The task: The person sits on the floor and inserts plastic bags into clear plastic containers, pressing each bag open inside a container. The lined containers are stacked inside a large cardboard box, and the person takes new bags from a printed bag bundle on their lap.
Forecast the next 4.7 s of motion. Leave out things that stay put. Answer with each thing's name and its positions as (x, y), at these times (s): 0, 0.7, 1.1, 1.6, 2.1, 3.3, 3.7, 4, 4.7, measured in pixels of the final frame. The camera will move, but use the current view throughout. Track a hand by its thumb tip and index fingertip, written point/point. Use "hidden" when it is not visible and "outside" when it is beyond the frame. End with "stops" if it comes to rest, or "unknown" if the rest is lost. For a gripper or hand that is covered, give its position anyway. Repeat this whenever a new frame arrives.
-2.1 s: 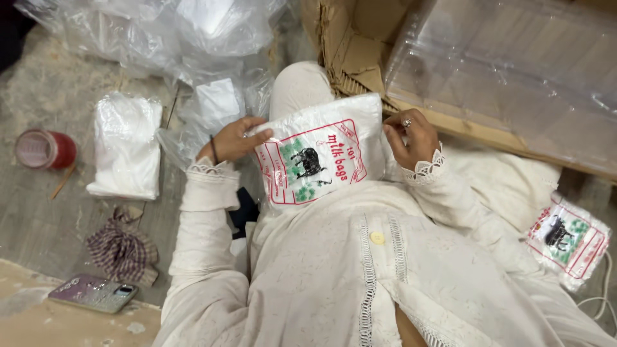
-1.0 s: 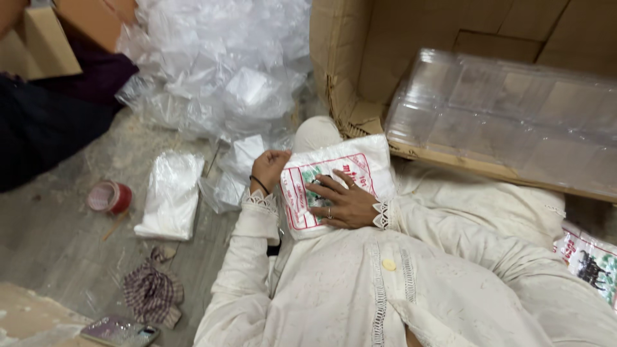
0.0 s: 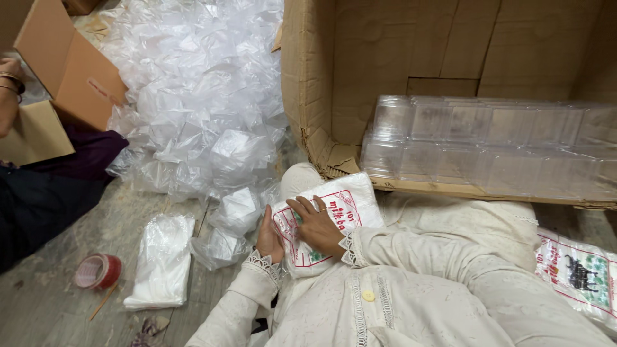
printed milk bags packet: (326, 220) (329, 224) (334, 223) (331, 219) (328, 227) (343, 205) stops
bunch of thin plastic bags: hidden hidden (322, 224) (321, 233) (387, 167) (379, 168) (394, 192) (359, 188) (386, 176)
left hand: (268, 207)/(291, 205) (275, 206)/(300, 208) (318, 237)/(288, 199) (334, 255)/(318, 208) (334, 249)/(315, 204) (398, 176)/(399, 169) (390, 173)/(396, 175) (348, 146)/(358, 160) (357, 158)/(375, 164)
right hand: (301, 240)/(304, 237) (313, 239)/(312, 233) (336, 223)/(330, 222) (332, 229)/(321, 225) (442, 143)/(430, 143) (421, 194)/(419, 155) (383, 211)/(378, 188) (367, 224)/(363, 227) (410, 207)/(392, 226)

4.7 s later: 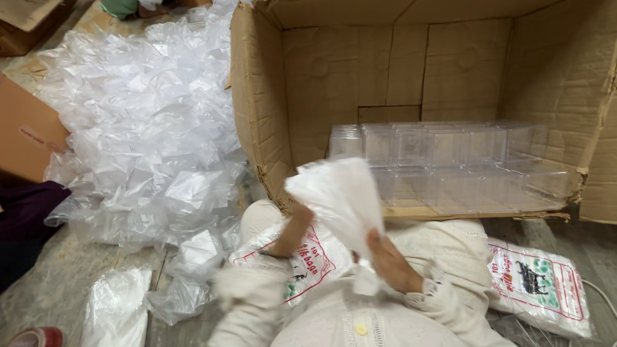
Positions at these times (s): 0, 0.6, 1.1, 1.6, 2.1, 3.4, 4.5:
bunch of thin plastic bags: (345, 207) (320, 219) (313, 193) (333, 211) (341, 205) (359, 198) (377, 208)
left hand: (313, 194)/(332, 197) (285, 187)/(298, 188) (329, 206)/(342, 200) (257, 164)/(270, 162) (344, 210)/(370, 224) (236, 153)/(257, 150) (361, 184)/(361, 176)
right hand: (371, 234)/(358, 254) (342, 246)/(346, 263) (334, 231)/(329, 240) (356, 231)/(350, 245) (367, 243)/(360, 269) (367, 226)/(363, 247) (390, 179)/(385, 186)

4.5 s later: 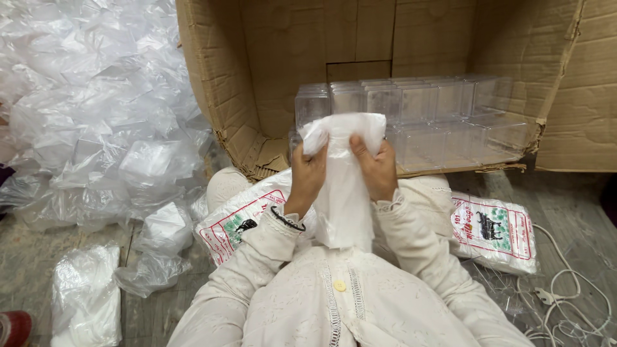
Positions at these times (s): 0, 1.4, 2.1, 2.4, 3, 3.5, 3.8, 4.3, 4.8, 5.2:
bunch of thin plastic bags: (343, 169) (331, 173) (326, 189) (333, 188) (331, 216) (385, 196) (374, 216) (358, 261) (125, 181) (140, 170)
thin clear plastic bag: hidden hidden hidden hidden (380, 204) (412, 161) (414, 188) (435, 259) (141, 203) hidden
clear plastic container: hidden hidden hidden hidden (417, 148) (417, 148) (417, 188) (446, 260) hidden hidden
left hand: (328, 144)/(327, 136) (332, 147)/(329, 144) (341, 174)/(334, 164) (341, 180)/(338, 168) (337, 178)/(343, 184) (395, 144)/(393, 140) (398, 171)/(401, 171) (401, 251)/(414, 250) (90, 127)/(112, 125) (126, 106)/(123, 121)
right hand: (355, 138)/(350, 146) (346, 164)/(345, 169) (362, 166)/(360, 173) (365, 166)/(361, 176) (414, 190)/(413, 193) (440, 139)/(441, 138) (455, 171)/(450, 175) (392, 220)/(385, 214) (479, 148)/(527, 132) (445, 161)/(486, 140)

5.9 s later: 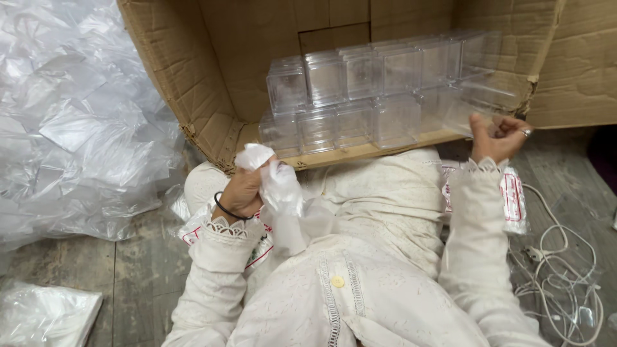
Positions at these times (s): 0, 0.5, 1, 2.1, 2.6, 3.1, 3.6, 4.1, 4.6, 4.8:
bunch of thin plastic bags: (278, 193) (296, 168) (305, 173) (297, 194) (322, 182) (297, 225) (189, 260) (244, 176) (296, 173) (299, 182)
thin clear plastic bag: hidden hidden hidden (325, 173) (341, 163) (325, 142) (158, 232) hidden hidden hidden
clear plastic container: hidden hidden hidden (342, 128) (342, 128) (305, 144) (145, 235) hidden hidden hidden
left hand: (271, 162)/(273, 157) (302, 138)/(295, 144) (309, 154)/(303, 150) (295, 161)/(301, 157) (311, 135)/(308, 139) (261, 182)/(295, 177) (157, 222)/(160, 241) (242, 152)/(240, 138) (298, 152)/(296, 144) (304, 165)/(299, 164)
right hand: (462, 114)/(494, 113) (334, 142)/(348, 122) (329, 150)/(328, 153) (352, 155)/(352, 146) (355, 131)/(353, 145) (302, 155)/(302, 161) (316, 167)/(323, 173) (264, 169)/(262, 148) (312, 149)/(309, 146) (322, 154)/(320, 157)

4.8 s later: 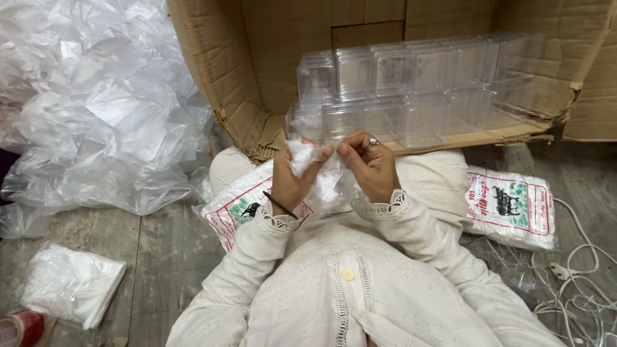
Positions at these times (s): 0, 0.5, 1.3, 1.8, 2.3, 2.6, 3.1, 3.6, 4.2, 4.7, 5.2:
bunch of thin plastic bags: (320, 173) (334, 194) (354, 198) (176, 236) (179, 225) (277, 157) (314, 171) (312, 188) (312, 192) (282, 189) (306, 180)
thin clear plastic bag: hidden (374, 182) (395, 181) (141, 195) (193, 211) stops
thin clear plastic bag: hidden hidden hidden hidden hidden hidden hidden hidden hidden (313, 152) (312, 138)
clear plastic container: hidden hidden (390, 201) (144, 195) (176, 204) (198, 210) stops
left hand: (327, 157)/(322, 156) (347, 159)/(356, 160) (380, 163)/(381, 165) (144, 201)/(161, 202) (164, 203)/(161, 208) (267, 136)/(269, 123) (317, 153)/(307, 153) (310, 169)/(312, 171) (319, 169)/(316, 177) (290, 145)/(291, 141) (289, 137)/(293, 139)
right hand: (346, 147)/(343, 151) (416, 168)/(414, 158) (416, 133)/(408, 139) (280, 129)/(274, 125) (288, 130)/(288, 117) (295, 171)/(295, 145) (336, 150)/(333, 147) (338, 154)/(335, 168) (334, 158)/(332, 168) (338, 138)/(339, 133) (334, 115)/(334, 122)

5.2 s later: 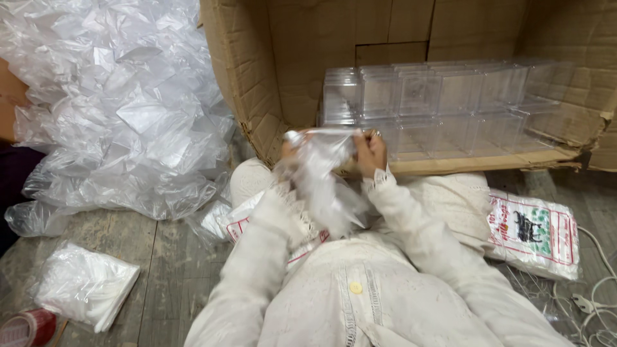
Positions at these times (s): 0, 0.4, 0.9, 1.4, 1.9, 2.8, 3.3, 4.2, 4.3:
bunch of thin plastic bags: (323, 193) (278, 254) (269, 264) (220, 249) (280, 181) (339, 228) (343, 204) (348, 175) (355, 184)
thin clear plastic bag: (333, 152) (277, 213) (283, 204) (200, 219) (179, 240) stops
thin clear plastic bag: hidden hidden hidden hidden hidden hidden (364, 192) (368, 145) (368, 142)
clear plastic container: (337, 145) (281, 230) (278, 200) (199, 223) (176, 232) stops
left hand: (308, 150)/(311, 152) (254, 200)/(253, 205) (255, 219)/(272, 211) (193, 210)/(194, 227) (280, 165)/(273, 150) (334, 217)/(333, 196) (350, 184)/(348, 190) (348, 144)/(351, 134) (340, 170)/(344, 159)
right hand: (356, 130)/(355, 137) (299, 187)/(296, 192) (264, 197)/(266, 197) (291, 191)/(295, 188) (289, 167)/(289, 161) (382, 179)/(382, 186) (387, 171)/(384, 175) (394, 130)/(396, 122) (393, 130)/(394, 117)

